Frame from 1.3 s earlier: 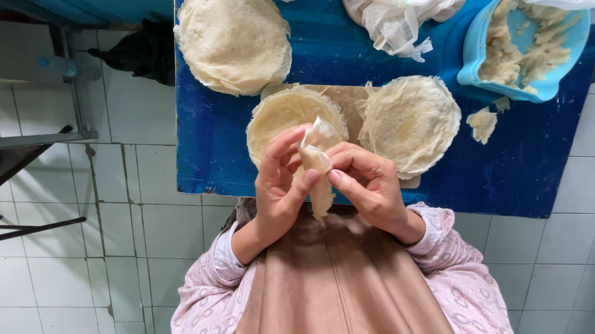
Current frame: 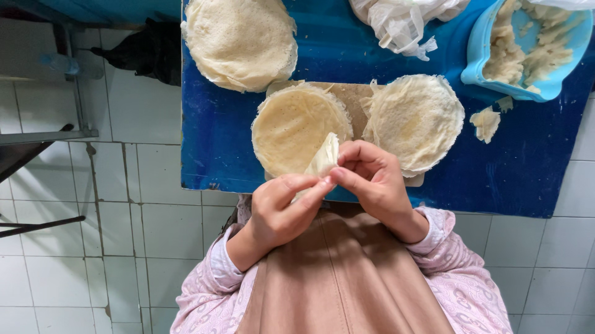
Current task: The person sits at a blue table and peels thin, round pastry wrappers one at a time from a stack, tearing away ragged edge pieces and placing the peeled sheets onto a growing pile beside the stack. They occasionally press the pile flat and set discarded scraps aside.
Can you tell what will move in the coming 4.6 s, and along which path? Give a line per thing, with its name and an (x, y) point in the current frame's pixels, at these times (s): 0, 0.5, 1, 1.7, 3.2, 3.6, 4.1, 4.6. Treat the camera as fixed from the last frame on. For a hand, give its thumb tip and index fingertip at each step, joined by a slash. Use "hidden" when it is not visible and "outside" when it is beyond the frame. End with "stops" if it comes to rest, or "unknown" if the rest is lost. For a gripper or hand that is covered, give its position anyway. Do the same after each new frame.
thin round pastry wrapper: (324, 160) (328, 180) (331, 170) (334, 183) (337, 156) (303, 199) (302, 151) (299, 132)
thin round pastry wrapper: (321, 162) (326, 183) (328, 170) (327, 182) (238, 159) (216, 192) (233, 194) (245, 172)
left hand: (318, 188)/(328, 180) (326, 193)/(320, 173) (329, 187)/(327, 177) (318, 194)/(316, 186) (192, 177)/(189, 170) (247, 210)/(233, 165) (268, 154)/(270, 153) (255, 121)/(239, 111)
right hand: (337, 173)/(336, 165) (342, 185)/(343, 183) (343, 180)/(341, 183) (350, 178)/(342, 164) (394, 152)/(396, 133) (338, 206)/(326, 207) (320, 114)/(318, 113) (315, 97)/(320, 76)

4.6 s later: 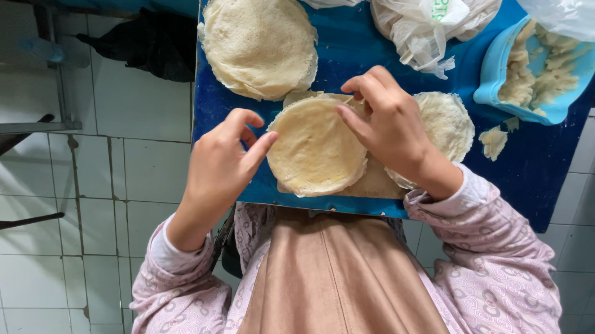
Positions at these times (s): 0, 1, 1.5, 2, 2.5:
thin round pastry wrapper: (265, 187) (309, 134) (318, 137) (316, 145) (322, 142)
left hand: (275, 133)/(258, 123) (280, 139)/(283, 120) (285, 178)/(292, 170) (277, 186)/(288, 178) (340, 204)/(342, 196)
right hand: (335, 111)/(341, 91) (352, 120)/(347, 110) (354, 178)/(343, 166) (344, 188)/(337, 179) (398, 174)/(406, 165)

